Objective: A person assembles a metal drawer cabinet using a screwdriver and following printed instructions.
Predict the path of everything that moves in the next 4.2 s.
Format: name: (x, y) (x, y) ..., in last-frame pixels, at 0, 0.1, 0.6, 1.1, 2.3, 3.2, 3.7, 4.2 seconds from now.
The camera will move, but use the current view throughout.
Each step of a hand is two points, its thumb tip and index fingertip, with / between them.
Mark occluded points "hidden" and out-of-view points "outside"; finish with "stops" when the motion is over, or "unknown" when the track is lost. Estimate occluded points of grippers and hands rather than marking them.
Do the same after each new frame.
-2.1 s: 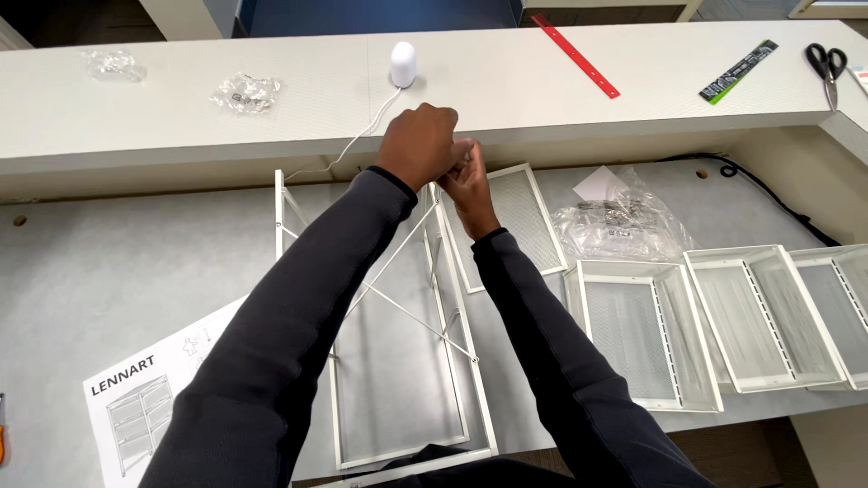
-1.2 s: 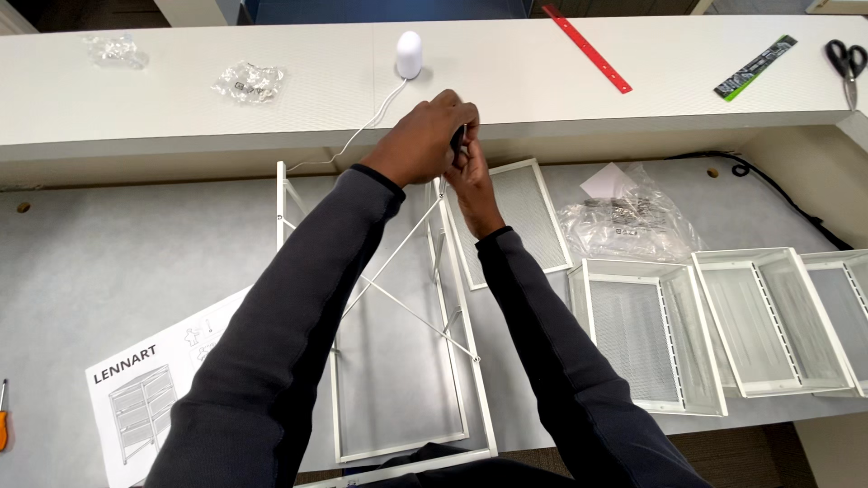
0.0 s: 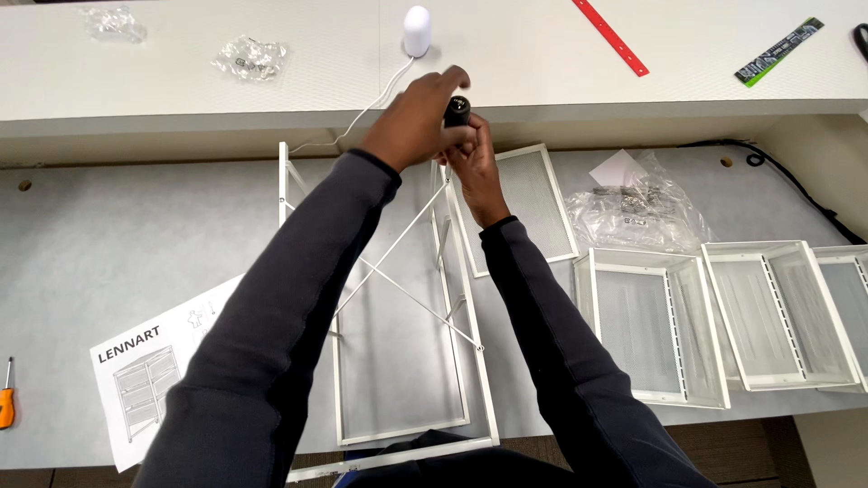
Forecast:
black and yellow screwdriver: (456, 119) (459, 127) (465, 134) (471, 131) (459, 119) (463, 120) (470, 126) (519, 150)
left hand: (468, 137)/(464, 93) (441, 149)/(450, 84) (436, 191)/(447, 174) (442, 181)/(447, 173) (451, 177)/(448, 174) (453, 176)/(446, 169) (454, 174)/(447, 172) (414, 181)/(409, 182)
right hand: (444, 143)/(454, 117) (458, 134)/(454, 113) (458, 139)/(458, 114) (473, 133)/(468, 120) (461, 119)/(454, 114) (466, 114)/(460, 114) (475, 117)/(464, 112) (558, 147)/(512, 132)

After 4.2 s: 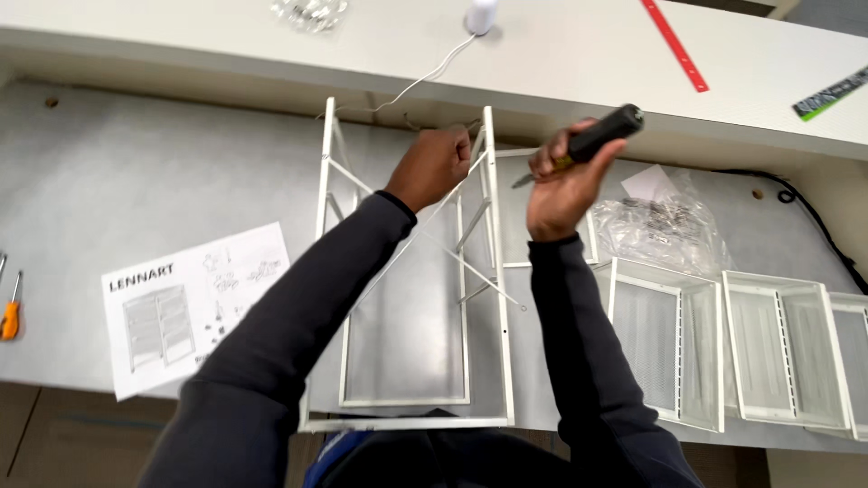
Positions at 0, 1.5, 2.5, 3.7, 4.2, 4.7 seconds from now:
black and yellow screwdriver: (583, 145) (498, 303) (330, 132) (314, 132) (325, 120) (312, 116)
left hand: (464, 161)/(460, 161) (270, 277)/(262, 270) (393, 232)/(387, 182) (391, 232)/(388, 189) (302, 154)/(316, 150) (348, 87)/(295, 85)
right hand: (626, 148)/(579, 126) (507, 293)/(500, 281) (319, 119)/(338, 104) (300, 125)/(303, 90) (331, 100)/(329, 95) (298, 126)/(307, 100)

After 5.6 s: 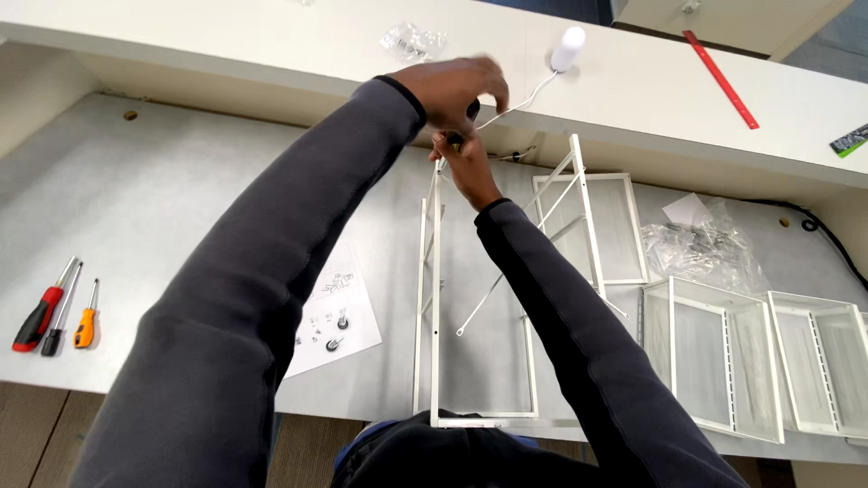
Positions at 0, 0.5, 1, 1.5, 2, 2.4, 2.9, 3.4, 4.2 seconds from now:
black and yellow screwdriver: (458, 130) (453, 125) (449, 121) (453, 119) (445, 127) (456, 120) (472, 126) (464, 124) (538, 138)
left hand: (468, 138)/(499, 116) (452, 107)/(464, 113) (485, 82)/(444, 81) (443, 100)/(465, 103) (483, 85)/(453, 74) (427, 62)/(437, 75) (450, 171)/(448, 160) (455, 165)/(447, 163) (443, 165)/(453, 176)
right hand: (433, 133)/(434, 135) (429, 132)/(436, 116) (426, 128)/(437, 122) (428, 126)/(436, 124) (422, 131)/(427, 115) (440, 115)/(440, 105) (454, 124)/(483, 97) (467, 126)/(463, 95) (558, 128)/(563, 109)

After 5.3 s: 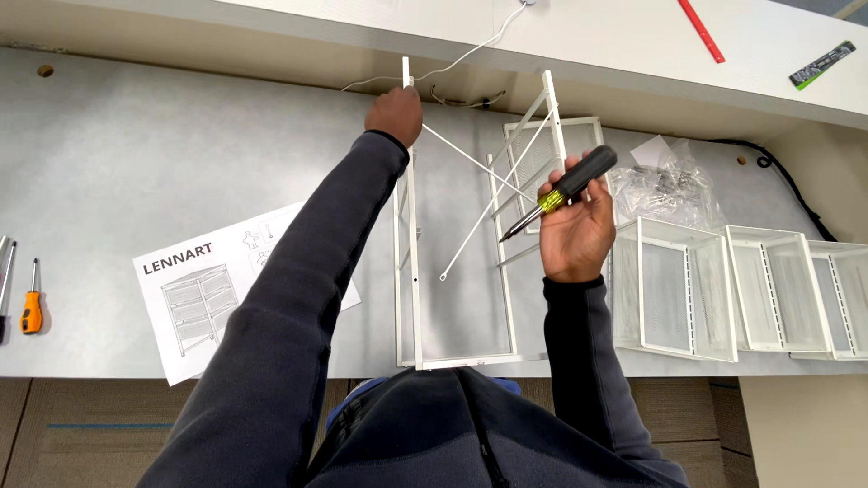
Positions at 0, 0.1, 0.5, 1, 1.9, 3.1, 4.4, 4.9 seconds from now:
black and yellow screwdriver: (560, 194) (556, 202) (550, 222) (539, 231) (518, 250) (534, 285) (630, 302) (691, 304)
white X-shaped cross brace: (505, 182) (505, 182) (505, 182) (505, 182) (505, 182) (505, 182) (643, 139) (760, 174)
left hand: (408, 101)/(409, 110) (409, 99)/(411, 115) (404, 101)/(404, 104) (403, 104)/(406, 115) (315, 287)/(317, 301) (432, 222)/(426, 202) (648, 149)/(656, 136) (751, 209)/(769, 165)
right hand: (591, 181)/(589, 158) (585, 190)/(582, 169) (577, 208)/(570, 189) (566, 215)/(556, 194) (546, 228)/(525, 207) (567, 265)/(546, 246) (637, 269)/(619, 261) (684, 272)/(697, 271)

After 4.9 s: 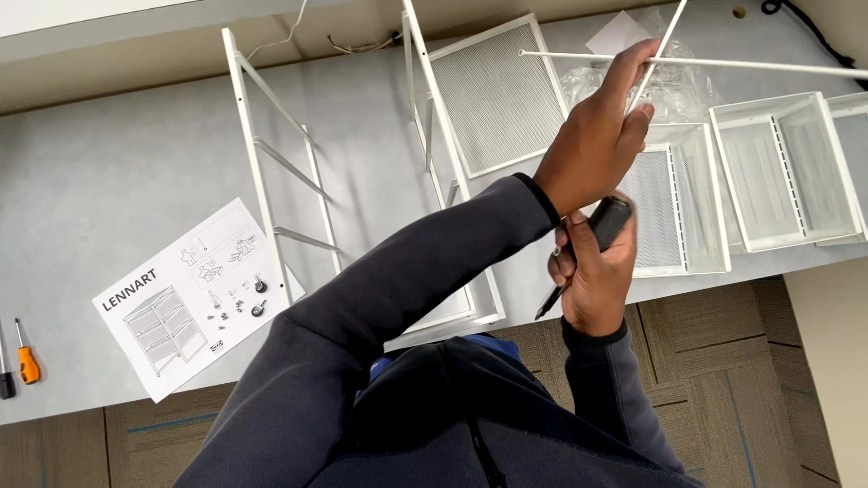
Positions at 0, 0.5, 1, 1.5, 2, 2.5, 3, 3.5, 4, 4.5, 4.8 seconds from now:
black and yellow screwdriver: (587, 247) (593, 198) (570, 156) (539, 143) (522, 150) (540, 225) (538, 275) (534, 302) (525, 387) (504, 395) (497, 393)
white X-shaped cross brace: (655, 60) (585, 96) (571, 77) (543, 83) (540, 88) (513, 126) stops
white metal cabinet frame: (366, 183) (366, 183) (366, 183) (366, 183) (372, 198) (368, 202) (364, 193) (361, 202) (356, 224) (350, 230) (350, 230)
left hand: (647, 111)/(656, 46) (587, 156)/(584, 99) (473, 243)/(484, 233) (413, 308)/(418, 298) (360, 321)/(365, 314) (347, 315)/(347, 317) (354, 316)/(351, 316) (347, 317)/(344, 319) (341, 319)/(339, 323) (394, 389)/(401, 388) (450, 379)/(449, 358)
right hand: (573, 211)/(593, 205) (578, 175)/(584, 157) (559, 139)/(564, 126) (532, 128)/(536, 124) (507, 141)/(514, 136) (534, 197)/(535, 202) (555, 254)/(544, 258) (545, 315)/(535, 317) (536, 407)/(514, 385) (512, 406)/(491, 395) (507, 403)/(483, 395)

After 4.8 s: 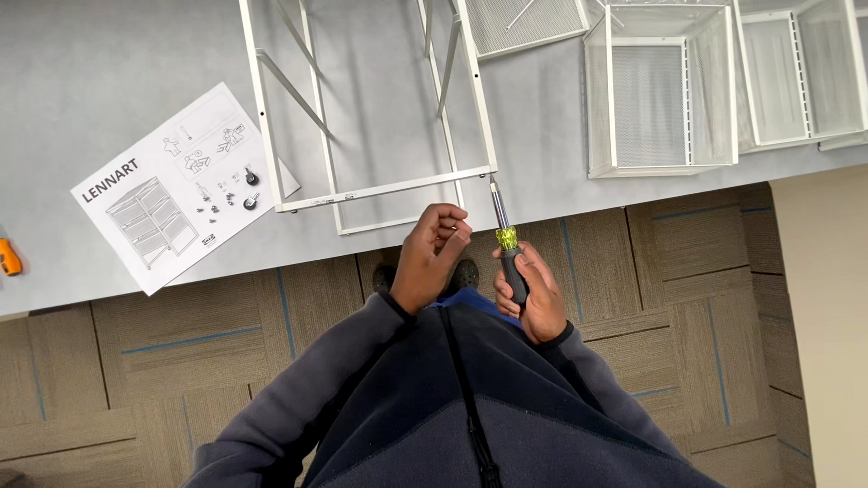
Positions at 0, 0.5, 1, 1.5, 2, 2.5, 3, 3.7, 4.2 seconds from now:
left hand: (463, 231)/(462, 214) (473, 215)/(465, 182) (481, 199)/(471, 162) (481, 192)/(471, 163) stops

